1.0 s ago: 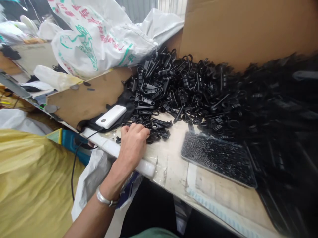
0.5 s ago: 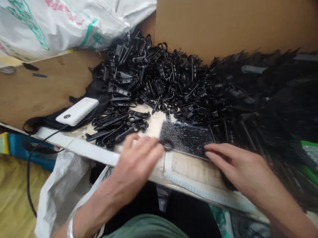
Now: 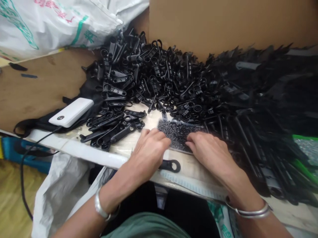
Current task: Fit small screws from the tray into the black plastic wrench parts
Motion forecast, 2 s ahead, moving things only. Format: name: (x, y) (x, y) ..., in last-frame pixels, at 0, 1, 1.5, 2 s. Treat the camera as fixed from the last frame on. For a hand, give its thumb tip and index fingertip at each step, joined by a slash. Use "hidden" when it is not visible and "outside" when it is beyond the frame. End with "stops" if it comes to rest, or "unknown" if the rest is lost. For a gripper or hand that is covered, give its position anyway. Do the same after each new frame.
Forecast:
left hand: (167, 145)/(167, 152) (172, 138)/(171, 144) (178, 137)/(178, 142) (179, 137)/(183, 137)

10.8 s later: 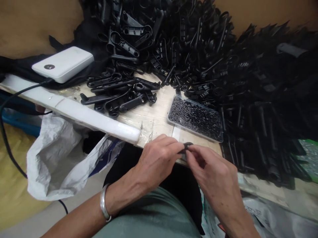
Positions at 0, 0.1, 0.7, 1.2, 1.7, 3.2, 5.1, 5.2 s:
black plastic wrench part: (185, 147) (185, 147) (182, 145) (181, 145) (180, 144) (180, 145) (226, 155) hidden
left hand: (179, 152)/(182, 153) (179, 152)/(182, 153) (178, 151)/(185, 153) (180, 151)/(185, 151) (177, 148)/(184, 152) (174, 148)/(183, 152) (200, 165)/(200, 144) (153, 114)/(152, 113)
right hand: (190, 152)/(189, 150) (191, 152)/(190, 151) (192, 153)/(188, 156) (191, 149)/(194, 161) (200, 156)/(189, 160) (193, 147)/(200, 158) (226, 155)/(222, 137) unknown

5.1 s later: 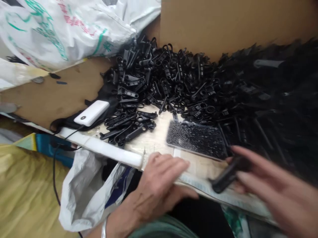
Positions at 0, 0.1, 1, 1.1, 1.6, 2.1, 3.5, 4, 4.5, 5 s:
small screw: hidden hidden hidden hidden hidden hidden (195, 145) (192, 146) (186, 160) (182, 162)
left hand: (189, 186)/(185, 165) (148, 142)/(147, 141) (165, 160)/(165, 167) (172, 165)/(170, 169) (171, 140)/(171, 147) (173, 135)/(173, 143) (202, 149)/(193, 139) (195, 148)/(192, 138) (164, 166)/(173, 160) (169, 169)/(176, 162)

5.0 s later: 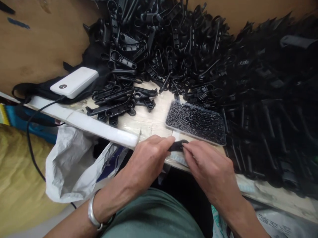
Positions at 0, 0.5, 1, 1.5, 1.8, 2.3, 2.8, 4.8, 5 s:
black plastic wrench part: (177, 145) (178, 145) (174, 144) (175, 144) (172, 143) (178, 144) (188, 148) hidden hidden
left hand: (167, 152)/(175, 145) (166, 151)/(176, 151) (166, 150)/(178, 153) (165, 149)/(176, 153) (166, 149)/(177, 152) (164, 151)/(183, 151) (164, 158)/(193, 155) (140, 143)/(150, 140) (145, 145)/(155, 145)
right hand: (187, 151)/(183, 150) (185, 151)/(179, 149) (186, 149)/(180, 149) (191, 153)/(181, 152) (192, 152)/(183, 154) (201, 155)/(193, 147) (204, 153)/(199, 141) (232, 145)/(225, 138) (208, 130)/(203, 128)

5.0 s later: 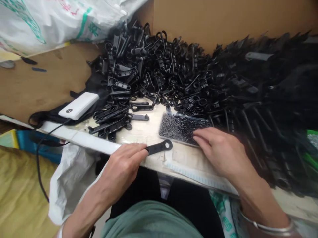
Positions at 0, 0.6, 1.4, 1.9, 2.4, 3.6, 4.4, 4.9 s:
small screw: hidden hidden (195, 132) (199, 132) (192, 130) (178, 123) (179, 123) (181, 125)
left hand: (139, 156)/(148, 156) (150, 154)/(154, 150) (178, 124)/(179, 131) (175, 123)/(177, 128) (182, 128)/(182, 131) (176, 122)/(172, 131) (179, 120)/(175, 131) (177, 124)/(183, 128)
right hand: (196, 137)/(192, 136) (193, 133)/(193, 137) (198, 131)/(195, 132) (203, 132)/(198, 131) (196, 132)/(192, 129) (181, 126)/(176, 124) (179, 125)/(177, 126) (181, 127)/(179, 130)

